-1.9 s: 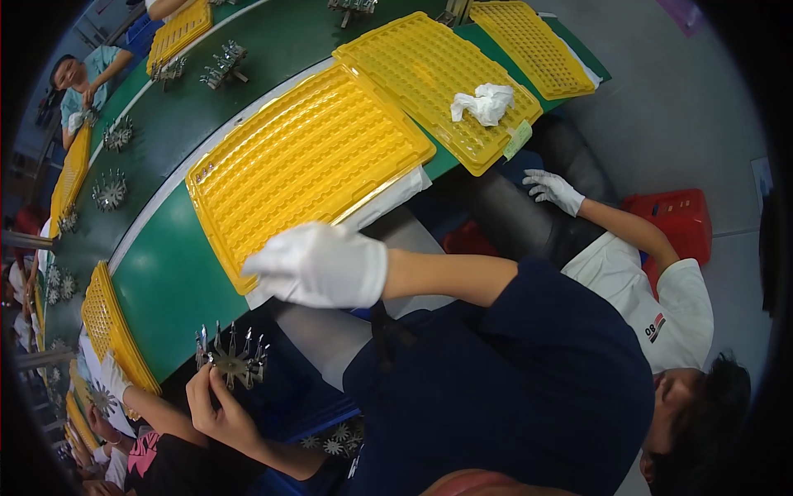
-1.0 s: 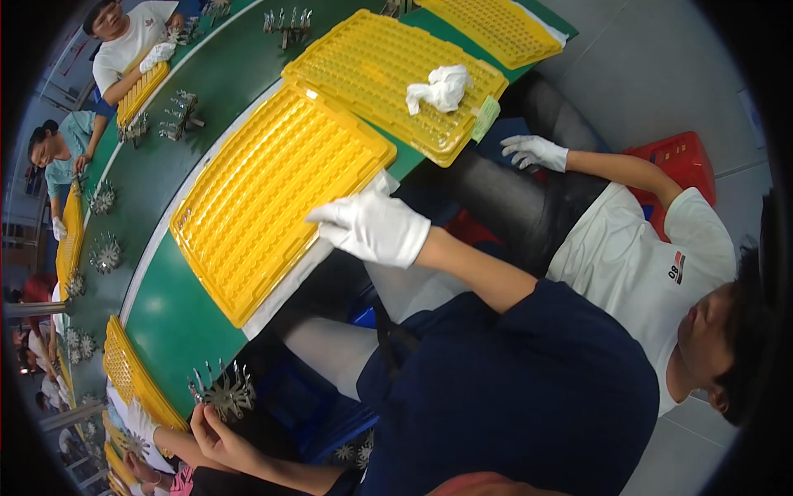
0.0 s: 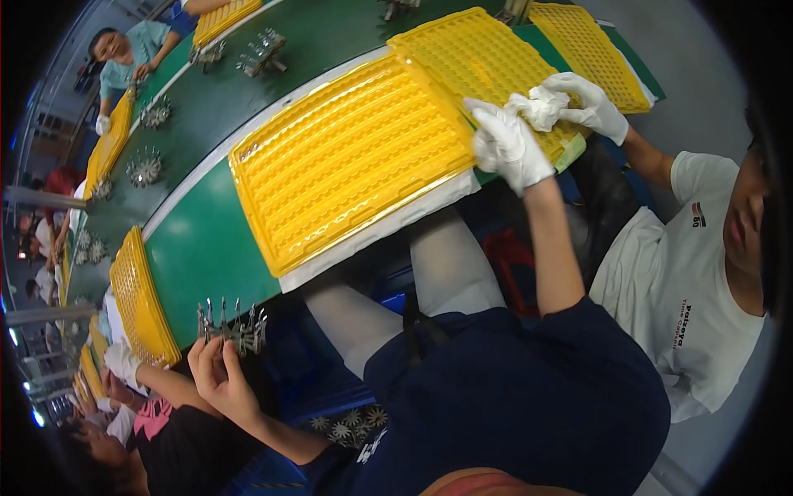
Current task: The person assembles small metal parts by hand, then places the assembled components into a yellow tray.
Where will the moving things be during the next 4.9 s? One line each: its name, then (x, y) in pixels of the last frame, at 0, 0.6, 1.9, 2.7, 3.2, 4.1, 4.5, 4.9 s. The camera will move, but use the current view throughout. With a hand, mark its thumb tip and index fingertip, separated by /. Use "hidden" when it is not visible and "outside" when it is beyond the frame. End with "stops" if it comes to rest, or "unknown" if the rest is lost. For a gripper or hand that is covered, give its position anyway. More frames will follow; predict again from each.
star-shaped metal clip fixture: (233, 330) (238, 325) (229, 330) (241, 327) (256, 317) (275, 307) (285, 301) (286, 307)
small shiny metal part: (255, 148) (255, 148) hidden (264, 133) (252, 292) (265, 301) (279, 296) hidden
left hand: (227, 345)/(217, 339) (227, 340)/(217, 333) (215, 342)/(208, 335) (229, 332)/(219, 328) (249, 321)/(242, 316) unknown
right hand: (473, 117)/(463, 112) (437, 139)/(433, 144) (299, 191)/(299, 159) (272, 129)/(265, 135) (263, 280)/(251, 277) (289, 292)/(269, 284) (299, 287)/(280, 279) (285, 285)/(281, 277)

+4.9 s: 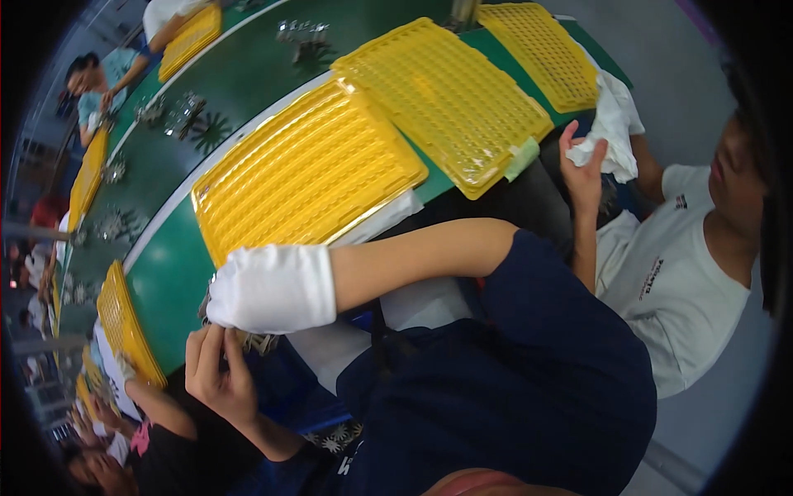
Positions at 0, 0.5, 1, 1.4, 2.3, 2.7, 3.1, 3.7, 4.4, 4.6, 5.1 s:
star-shaped metal clip fixture: (245, 332) (260, 302) (219, 148) (174, 132) (153, 167) stops
left hand: (227, 331)/(220, 323) (248, 295)/(242, 284) (208, 140)/(208, 139) (200, 111)/(203, 111) (229, 101)/(222, 103) (250, 394)/(252, 393) (377, 427)/(378, 432) (369, 422)/(367, 425) (360, 444)/(362, 444) (346, 446)/(346, 445) (327, 459)/(328, 460)
right hand: (238, 314)/(235, 307) (260, 286)/(258, 273) (313, 143)/(303, 121) (376, 155)/(371, 142) (362, 174)/(358, 166) (348, 172)/(341, 166) (337, 136)/(333, 126) (338, 140)/(338, 127) (334, 174)/(332, 160) stops

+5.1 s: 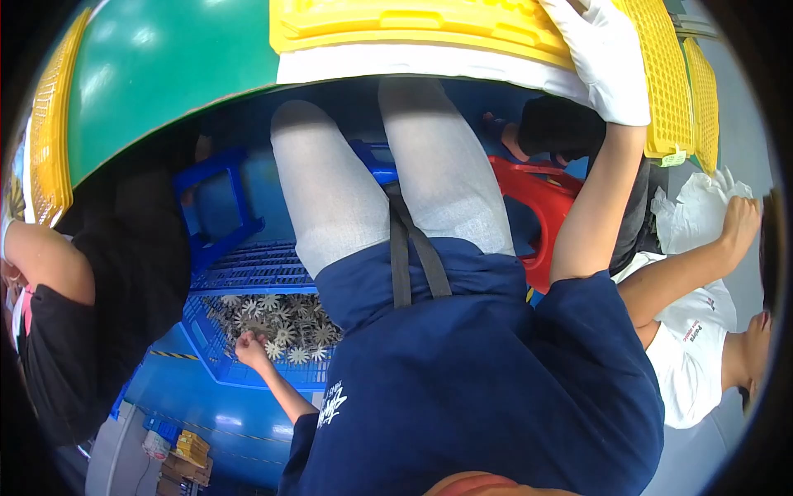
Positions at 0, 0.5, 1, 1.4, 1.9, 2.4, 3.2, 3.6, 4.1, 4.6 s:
star-shaped metal clip fixture: (253, 335) (281, 276) (346, 249) (396, 182) (201, 177) (177, 273) (163, 272) (155, 261) (167, 268) (152, 171)
left hand: (246, 331)/(247, 333) (248, 303)/(250, 284) (327, 273)/(246, 281) (349, 257)/(353, 202) (200, 238)/(189, 220) (173, 301)/(161, 270) (159, 311)/(144, 289) (165, 283)/(148, 264) (156, 285)/(145, 264) (138, 225)/(118, 190)
right hand: outside (392, 197)/(374, 114) (358, 190)/(312, 149) (428, 111)/(366, 84) outside outside outside outside outside (172, 147)/(177, 125)

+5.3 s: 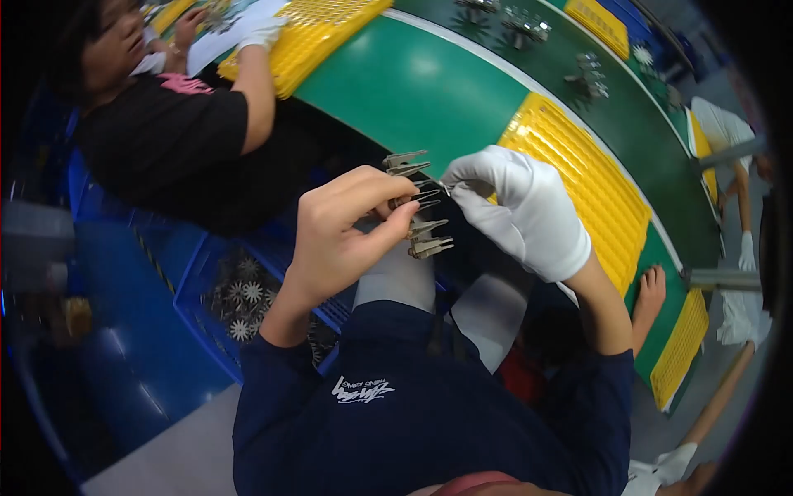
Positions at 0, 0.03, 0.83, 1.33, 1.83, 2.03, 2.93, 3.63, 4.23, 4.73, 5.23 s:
star-shaped metal clip fixture: (413, 206) (405, 208) (353, 197) (362, 203) (342, 205) (331, 206) (352, 201) (343, 196) (332, 171) (343, 170) (344, 175)
small shiny metal part: (444, 187) (436, 188) (363, 179) (347, 180) (336, 180) (323, 184) hidden hidden hidden hidden hidden
small shiny metal part: hidden hidden hidden hidden hidden hidden hidden hidden (520, 94) (372, 135) (337, 151)
left hand: (407, 210)/(408, 194) (402, 209)/(402, 193) (351, 200)/(351, 184) (344, 196)/(345, 185) (318, 198)/(313, 186) (307, 198)/(307, 193) (340, 196)/(337, 190) (335, 196)/(329, 186) (337, 192)/(327, 173) (323, 162)/(320, 149) (336, 173)/(332, 161)
right hand: (455, 194)/(452, 182) (452, 194)/(449, 180) (391, 180)/(381, 169) (383, 199)/(366, 181) (547, 110)/(546, 106) (540, 113)/(533, 109) (538, 109)/(527, 103) (547, 115)/(535, 107) (524, 101)/(519, 91) (384, 148)/(384, 137) (369, 155)/(364, 143)

